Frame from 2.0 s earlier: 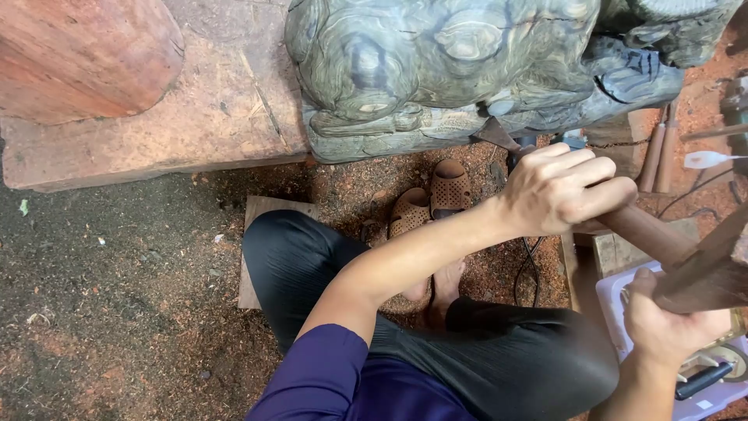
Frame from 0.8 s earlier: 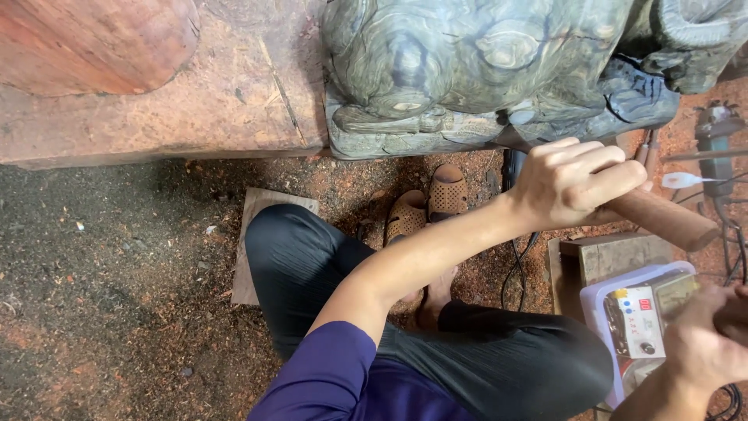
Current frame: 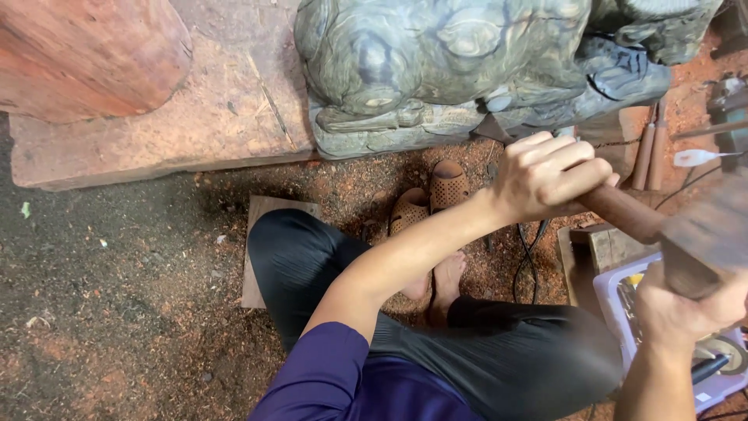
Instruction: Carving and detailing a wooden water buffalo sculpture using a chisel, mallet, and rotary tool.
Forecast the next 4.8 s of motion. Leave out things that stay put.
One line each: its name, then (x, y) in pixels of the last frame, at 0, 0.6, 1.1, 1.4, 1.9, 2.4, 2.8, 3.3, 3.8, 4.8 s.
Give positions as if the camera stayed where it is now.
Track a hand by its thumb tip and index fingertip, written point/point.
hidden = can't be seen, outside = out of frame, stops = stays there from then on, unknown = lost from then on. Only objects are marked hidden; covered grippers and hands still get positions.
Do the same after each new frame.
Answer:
wide flat chisel with wooden handle: (596, 198) (639, 213) (624, 185) (624, 182) (611, 175) (616, 167) (595, 228) (589, 220) (579, 223) (578, 218)
square-headed wooden mallet: (704, 251) (708, 280) (707, 246) (710, 244) (710, 227) (712, 235) (703, 269) (689, 261) (709, 327) (682, 282)
left hand: (618, 172)/(594, 171) (651, 183)/(649, 183) (633, 151)/(629, 152) (634, 151)/(632, 149) (634, 154)/(621, 148) (639, 147)/(622, 136) (623, 203)/(603, 198) (613, 189)/(595, 188) (602, 189)/(581, 193) (605, 188)/(584, 191)
right hand: (678, 258)/(710, 249) (657, 261)/(676, 260) (649, 251)/(679, 233) (653, 247)/(678, 233) (710, 254)/(709, 255) (690, 242)/(724, 223) (646, 260)/(677, 247) (656, 267)/(648, 272) (668, 270)/(697, 275) (685, 284)/(702, 275)

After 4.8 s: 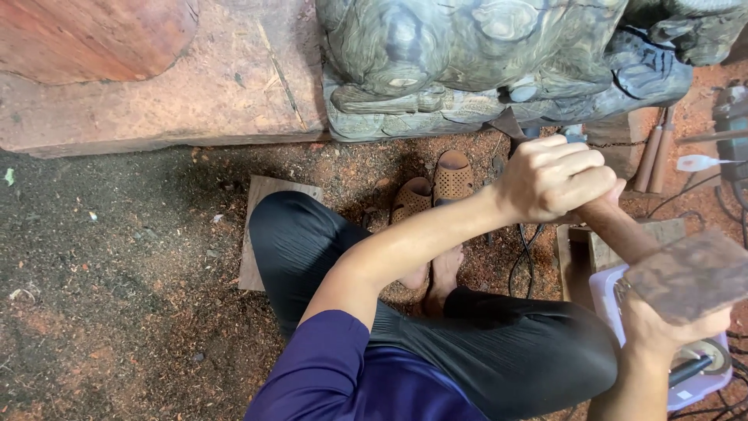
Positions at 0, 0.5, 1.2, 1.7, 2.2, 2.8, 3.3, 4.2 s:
wide flat chisel with wooden handle: (591, 210) (590, 220) (520, 282) (437, 264) (583, 233) (577, 187) stops
square-headed wooden mallet: (684, 283) (681, 277) (699, 331) (621, 331) (587, 303) (595, 274) (603, 252) (600, 255)
left hand: (622, 181)/(599, 184) (614, 184)/(592, 189) (527, 272)/(528, 262) (447, 275)/(447, 243) (567, 229)/(612, 224) (578, 196)/(607, 180) (583, 197)/(606, 179) (595, 197)/(614, 169)
right hand: (687, 285)/(705, 277) (650, 268)/(693, 257) (661, 310)/(699, 308) (583, 342)/(597, 335) (552, 317)/(562, 305) (560, 278)/(566, 270) (557, 262)/(581, 245) (555, 265)/(564, 258)

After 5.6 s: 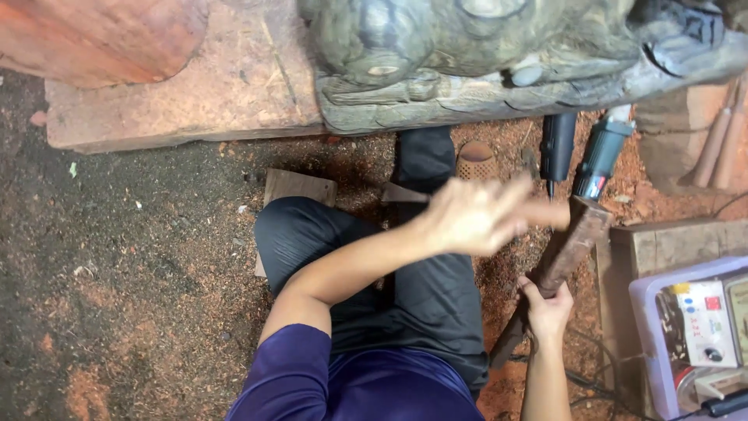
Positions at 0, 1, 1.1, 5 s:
wide flat chisel with wooden handle: (503, 207) (517, 249) (517, 243) (486, 269)
square-headed wooden mallet: (561, 260) (630, 339) (629, 336) (594, 343)
left hand: (522, 221)/(534, 171) (539, 231)/(527, 221) (539, 224)/(526, 215) (512, 229)/(487, 237)
right hand: (523, 280)/(535, 277) (557, 305)/(586, 302) (557, 305)/(589, 299) (576, 310)/(596, 308)

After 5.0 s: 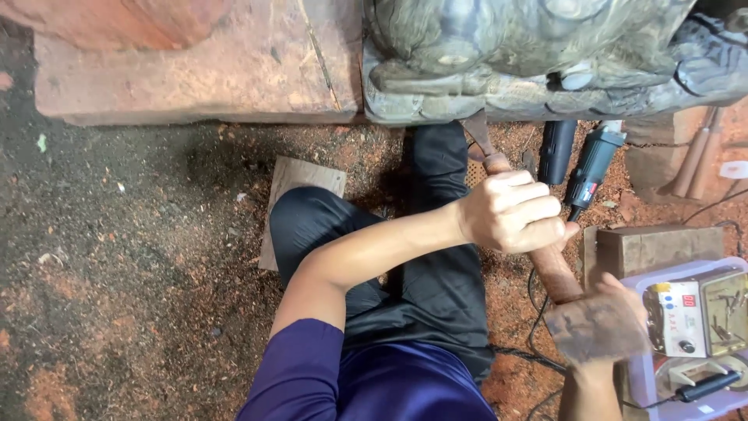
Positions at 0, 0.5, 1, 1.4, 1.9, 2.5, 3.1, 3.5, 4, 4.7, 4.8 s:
wide flat chisel with wooden handle: (541, 253) (540, 251) (532, 243) (520, 248) (511, 262) (509, 259) (490, 285) (457, 252) (447, 243) (519, 280) (512, 288)
square-headed wooden mallet: (594, 330) (601, 339) (602, 354) (552, 319) (543, 340) (563, 362) (564, 360) (516, 301) (468, 299) (586, 336) (579, 355)
left hand: (571, 215)/(544, 223) (568, 212)/(540, 220) (565, 209)/(535, 217) (551, 220)/(522, 221) (546, 230)/(514, 237) (546, 227)/(512, 232) (512, 265)/(501, 258) (460, 241)/(462, 236) (442, 244)/(448, 229) (555, 271)/(521, 257) (556, 279)/(515, 266)
right hand: (577, 300)/(595, 299) (582, 295)/(586, 308) (593, 286)/(598, 300) (553, 293)/(581, 275) (551, 301)/(561, 295) (552, 306)/(567, 291) (536, 315)/(546, 311) (484, 326)/(504, 306) (464, 328)/(480, 308) (530, 335)/(535, 335) (531, 335)/(539, 327)

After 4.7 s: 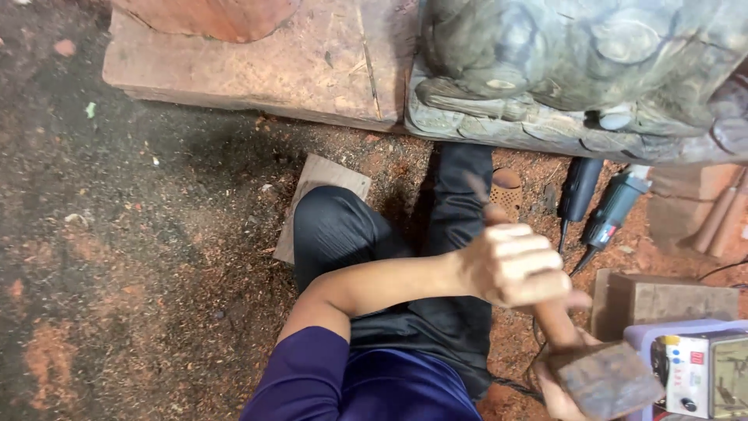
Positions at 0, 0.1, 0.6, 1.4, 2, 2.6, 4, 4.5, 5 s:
wide flat chisel with wooden handle: (543, 302) (539, 306) (513, 276) (514, 277) (533, 272) (503, 279) (499, 278) (499, 281) (491, 273)
square-headed wooden mallet: (598, 377) (585, 392) (567, 379) (560, 376) (603, 364) (552, 362) (559, 385) (551, 365) (530, 360)
left hand: (582, 297)/(547, 280) (585, 302)/(543, 286) (554, 255)/(521, 256) (555, 253)/(522, 255) (568, 234)/(535, 243) (546, 254)/(507, 258) (535, 256)/(507, 258) (542, 260)/(514, 260) (536, 252)/(503, 254)
right hand: (540, 368)/(545, 369) (541, 368)/(550, 361) (527, 373)/(557, 340) (522, 367)/(552, 330) (561, 349)/(565, 324) (556, 340)/(560, 334) outside (533, 373)/(583, 347) (527, 361)/(567, 331)

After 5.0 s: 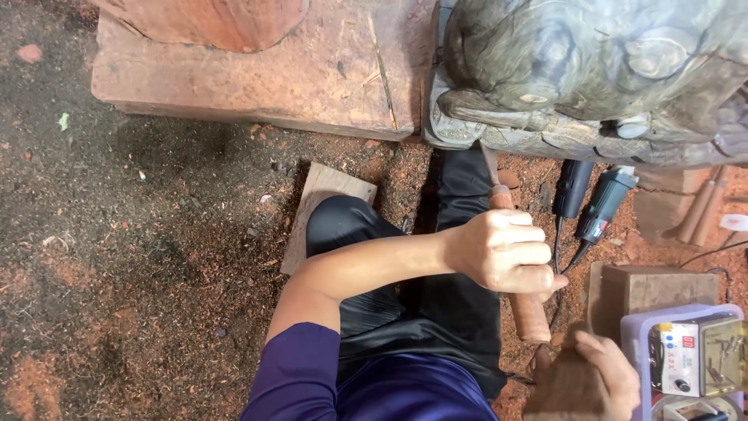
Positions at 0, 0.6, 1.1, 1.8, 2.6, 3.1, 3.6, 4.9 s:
wide flat chisel with wooden handle: (521, 291) (521, 291) (487, 306) (524, 303) (445, 373) (521, 381) (579, 325) hidden
square-headed wooden mallet: (568, 381) (553, 376) (505, 353) (508, 365) (390, 316) (396, 341) stops
left hand: (568, 270)/(533, 272) (567, 266)/(529, 268) (528, 279)/(491, 287) (572, 279)/(533, 283) (480, 343)/(469, 351) outside (531, 332)/(563, 317) (485, 212)/(479, 194)
right hand: (543, 367)/(583, 337) (567, 354)/(577, 338) (517, 366)/(553, 345) (519, 377)/(559, 354) (439, 384)/(445, 349) (480, 313)/(462, 309) (602, 310)/(596, 302) outside

